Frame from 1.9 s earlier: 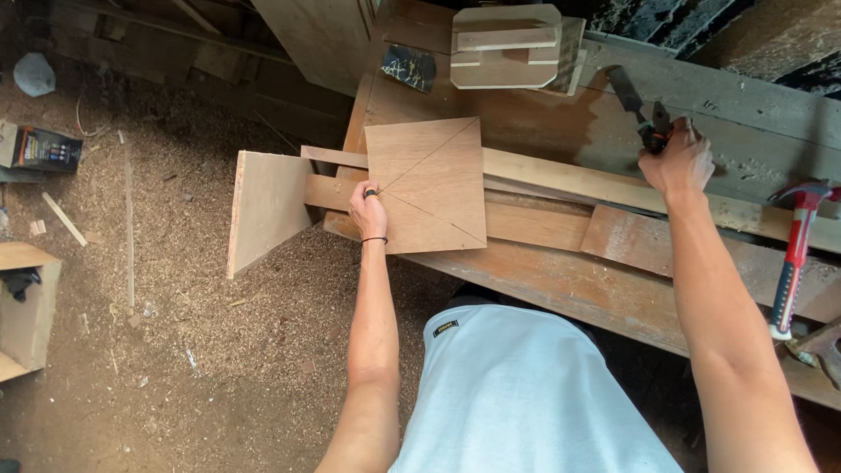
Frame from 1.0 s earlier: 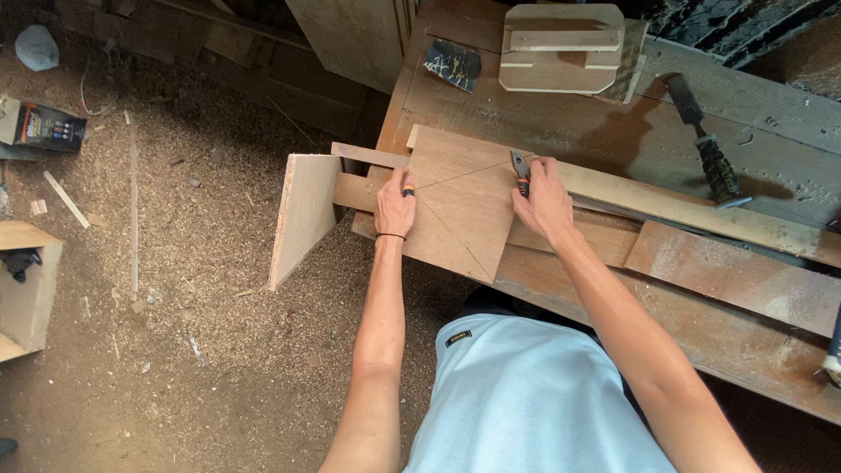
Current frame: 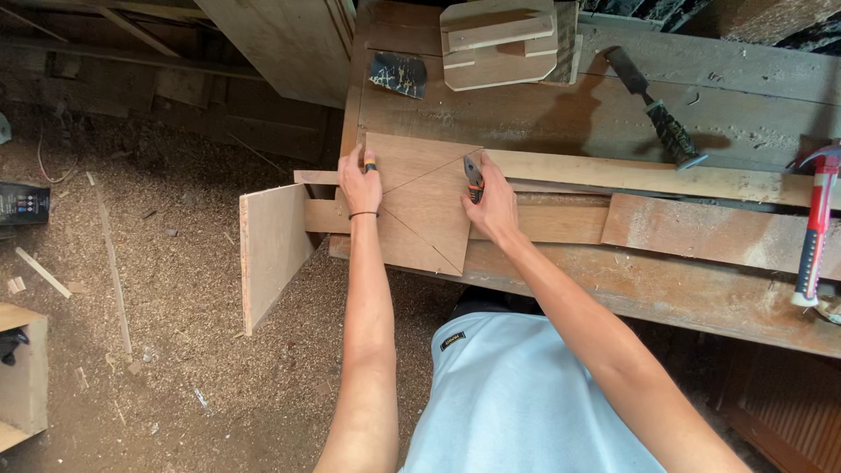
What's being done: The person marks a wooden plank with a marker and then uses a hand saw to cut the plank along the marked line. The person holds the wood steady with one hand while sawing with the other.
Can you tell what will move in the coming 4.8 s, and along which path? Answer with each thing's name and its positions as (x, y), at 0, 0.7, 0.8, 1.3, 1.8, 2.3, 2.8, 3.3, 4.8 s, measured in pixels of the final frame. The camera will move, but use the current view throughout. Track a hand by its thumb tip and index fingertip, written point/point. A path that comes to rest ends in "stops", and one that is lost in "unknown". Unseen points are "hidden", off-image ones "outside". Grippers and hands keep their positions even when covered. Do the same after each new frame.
square plywood panel with diagonal lines: (418, 205) (426, 205) (428, 207) (430, 205) (429, 201) (434, 205) (436, 206) (452, 196) (512, 201)
orange and black pliers: (474, 180) (481, 183) (483, 184) (479, 182) (478, 179) (480, 181) (472, 173) (542, 113) (661, 123)
left hand: (368, 153)/(360, 146) (381, 150)/(371, 140) (383, 152)/(375, 130) (392, 135)/(386, 131) (391, 133)/(385, 130) (390, 142)/(388, 136) (407, 152)/(390, 132) (471, 154)/(467, 136) outside
right hand: (465, 199)/(480, 174) (472, 197)/(487, 182) (472, 198)/(486, 174) (474, 196)/(487, 172) (475, 192)/(487, 166) (476, 194)/(487, 162) (470, 189)/(478, 161) (543, 129)/(546, 106) outside

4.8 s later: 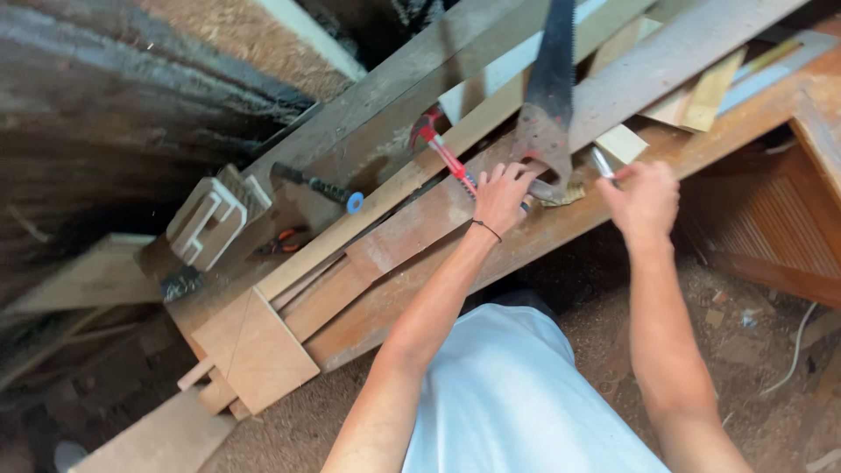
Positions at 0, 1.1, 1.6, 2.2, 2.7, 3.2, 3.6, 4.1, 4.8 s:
square plywood panel with diagonal lines: (255, 349) (255, 349) (255, 349) (255, 349) (255, 349) (240, 330) stops
white marker pen: (603, 166) (304, 300) (303, 297) (295, 302) (297, 295) (300, 262) (289, 264) (280, 265) (283, 273)
left hand: (528, 201)/(535, 176) (293, 296)/(300, 283) (296, 287)/(301, 279) (266, 277)/(285, 265) (268, 267)/(279, 256) (270, 273)/(268, 268) (276, 271)/(272, 266) stops
right hand: (603, 182)/(621, 178) (291, 300)/(299, 309) (292, 293)/(292, 302) (266, 277)/(279, 294) (282, 272)/(285, 293) (296, 272)/(299, 248) (284, 264)/(282, 257) (279, 266)/(280, 261) (279, 273)/(279, 267)

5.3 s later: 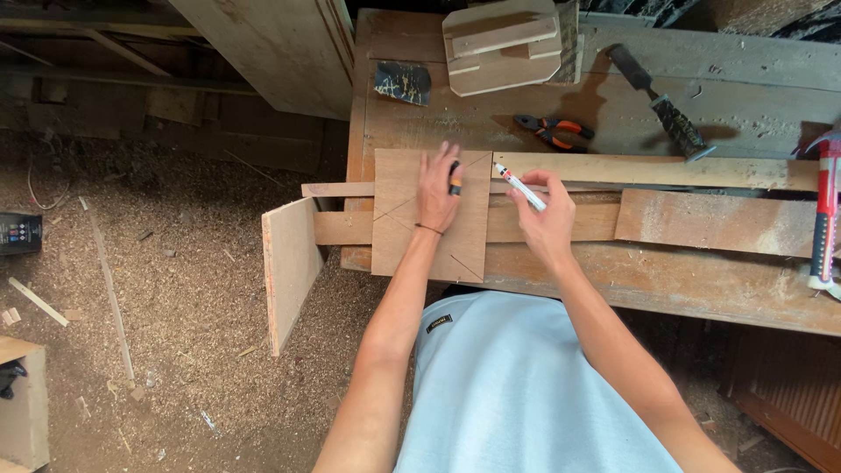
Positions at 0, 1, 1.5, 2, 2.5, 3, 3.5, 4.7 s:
square plywood panel with diagonal lines: (431, 214) (493, 212) (559, 217) (556, 219) (555, 219) (553, 225) (550, 223) (562, 230)
white marker pen: (520, 188) (580, 182) (656, 192) (652, 195) (648, 196) (637, 194) (619, 182) (574, 204)
left hand: (461, 164)/(457, 149) (439, 180)/(427, 185) (502, 187)/(489, 186) (500, 188)/(491, 184) (501, 195)/(495, 190) (565, 197)/(554, 184) (560, 196)/(559, 163) (522, 155)/(534, 162)
right hand: (516, 189)/(524, 177) (551, 196)/(567, 198) (617, 202)/(643, 206) (614, 202)/(638, 207) (610, 204)/(638, 209) (635, 197)/(642, 201) (628, 184)/(634, 170) (586, 213)/(590, 193)

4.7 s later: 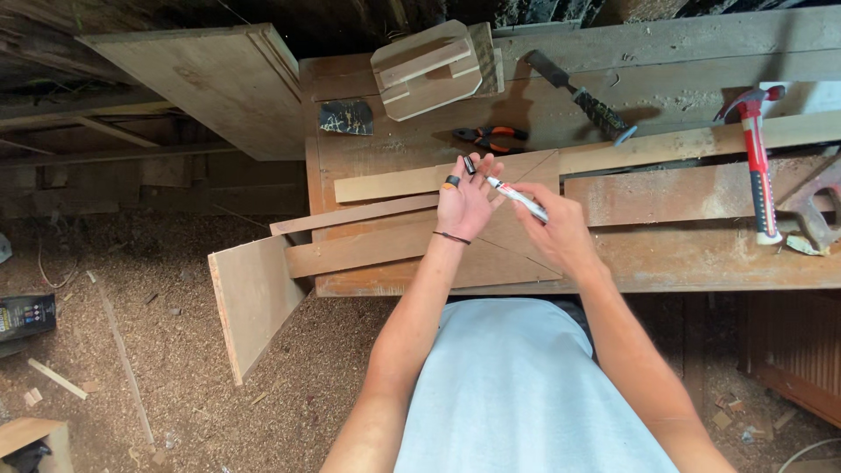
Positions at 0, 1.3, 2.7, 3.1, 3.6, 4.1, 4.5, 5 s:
square plywood panel with diagonal lines: (507, 223) (507, 223) (743, 162) (721, 144) (743, 106) (741, 22) (692, 43) (677, 37)
white marker pen: (518, 198) (453, 152) (435, 146) stops
left hand: (460, 162)/(473, 166) (438, 188)/(426, 188) (517, 180)/(517, 144) (531, 177)/(527, 144) (541, 180)/(538, 144) (642, 64)/(621, 56) (607, 69)/(594, 73) (614, 68)/(596, 60)
right hand: (516, 205)/(518, 187) (455, 158)/(457, 148) outside (814, 95)/(824, 81) (794, 24)/(795, 9) outside outside (725, 38)/(725, 15)

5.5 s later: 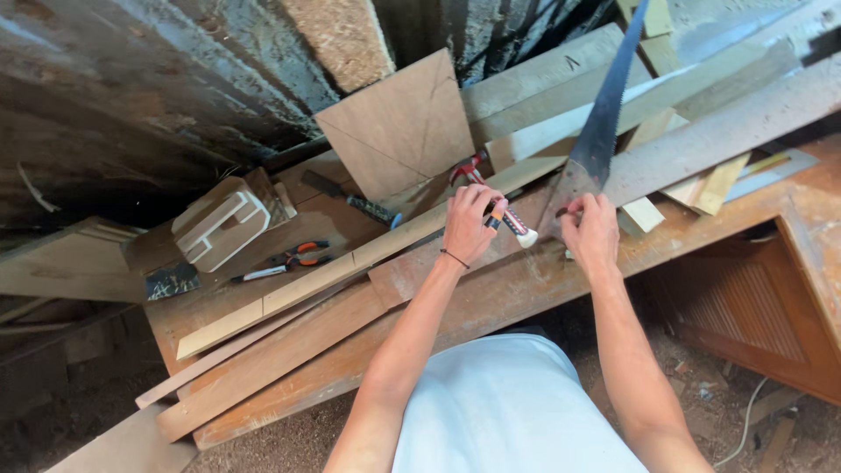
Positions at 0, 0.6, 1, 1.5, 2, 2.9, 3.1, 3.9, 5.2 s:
long pale wooden plank: (420, 227) (420, 227) (429, 231) (447, 234) (431, 266) (411, 266) (411, 269) (410, 283) (414, 281)
hand saw: (598, 138) (606, 156) (602, 235) (357, 296) (287, 341) (291, 374) (290, 362) (308, 381) (302, 384)
left hand: (502, 206)/(498, 201) (432, 255)/(431, 248) (276, 322)/(261, 304) (265, 344)/(257, 322) (276, 400)/(256, 374) (247, 370)/(243, 368) (245, 369)/(241, 371) (240, 385)/(236, 385) (240, 370)/(242, 367)
right hand: (567, 218)/(574, 210) (579, 223)/(593, 219) (567, 273)/(578, 269) (347, 403)/(362, 406) (317, 431)/(327, 448) (309, 443)/(322, 456) (318, 444)/(331, 459) (334, 464)/outside (324, 465)/outside

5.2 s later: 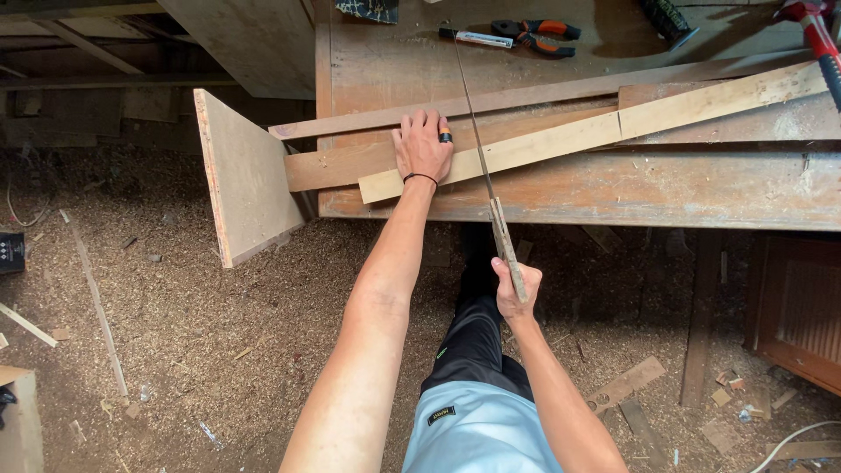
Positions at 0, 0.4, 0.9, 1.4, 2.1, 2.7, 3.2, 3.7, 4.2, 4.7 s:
hand saw: (486, 173) (487, 186) (491, 194) (491, 167) (482, 160) (487, 183) (491, 199) (499, 230) (498, 235) (494, 222)
right hand: (497, 259)/(503, 278) (497, 267)/(503, 287) (498, 279)/(504, 299) (503, 258)/(506, 276) (493, 244)/(498, 261) (500, 271)/(501, 287) (504, 288)/(507, 306) (515, 325)/(517, 343) (512, 322)/(515, 342) (507, 309)/(511, 328)

